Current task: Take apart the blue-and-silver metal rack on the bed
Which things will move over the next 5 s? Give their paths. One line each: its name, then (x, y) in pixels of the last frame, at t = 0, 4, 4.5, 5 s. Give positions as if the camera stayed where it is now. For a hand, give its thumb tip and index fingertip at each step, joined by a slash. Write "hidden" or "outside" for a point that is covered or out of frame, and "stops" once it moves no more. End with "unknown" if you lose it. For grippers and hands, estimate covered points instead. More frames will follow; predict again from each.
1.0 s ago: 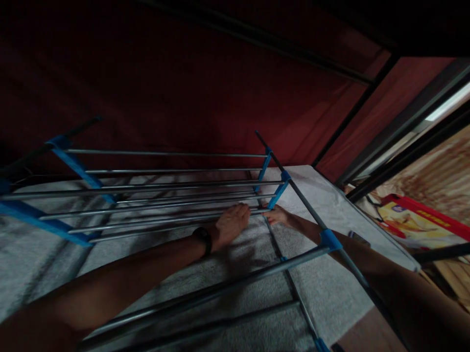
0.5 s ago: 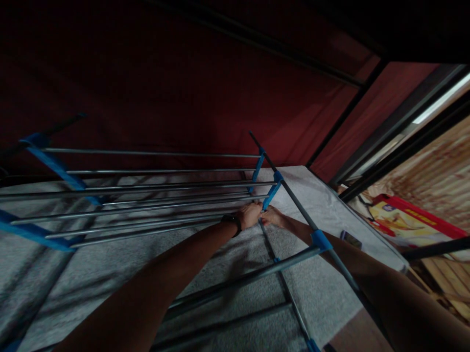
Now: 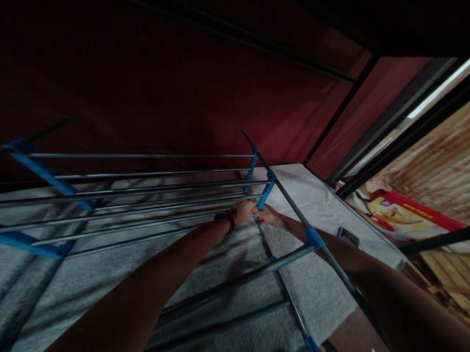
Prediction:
blue-and-silver metal rack: (180, 227) (195, 248) (193, 248) (182, 253)
silver metal rod: (169, 232) (179, 236) stops
left hand: (256, 210)/(257, 213) outside unknown

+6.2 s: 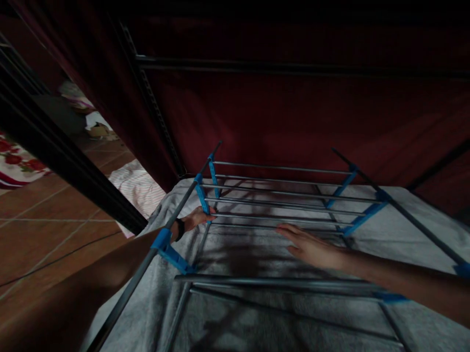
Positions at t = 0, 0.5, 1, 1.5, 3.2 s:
right hand: (287, 247)/(273, 232) (261, 219)/(257, 221) (263, 219)/(258, 218) (265, 218)/(259, 218) unknown

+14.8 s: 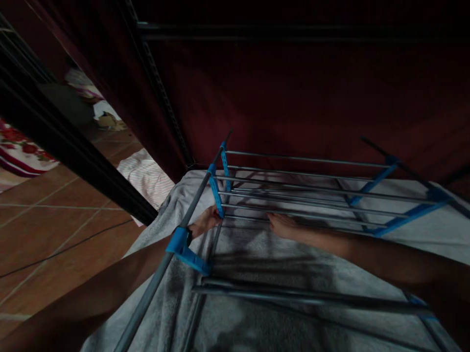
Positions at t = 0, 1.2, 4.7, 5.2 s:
blue-and-silver metal rack: (294, 244) (293, 245) (300, 263) (307, 270)
left hand: (224, 222)/(226, 215) (229, 221)/(227, 216) (225, 211)/(222, 212) (228, 217)/(224, 216)
right hand: (272, 227)/(264, 219) (268, 224)/(264, 223) (387, 224)/(393, 227) (387, 235)/(392, 234)

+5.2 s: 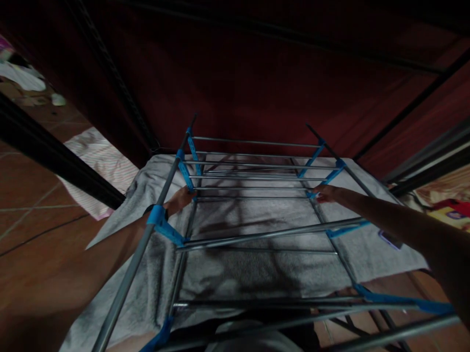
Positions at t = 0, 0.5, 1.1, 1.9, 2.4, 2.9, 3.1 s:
left hand: (199, 193)/(196, 193) (161, 214)/(159, 202) (115, 304)/(132, 263) (166, 231)/(164, 224) (172, 232)/(176, 225) (147, 276)/(153, 267) (157, 270)/(161, 259)
right hand: (312, 193)/(315, 192) (310, 237)/(294, 225) outside unknown

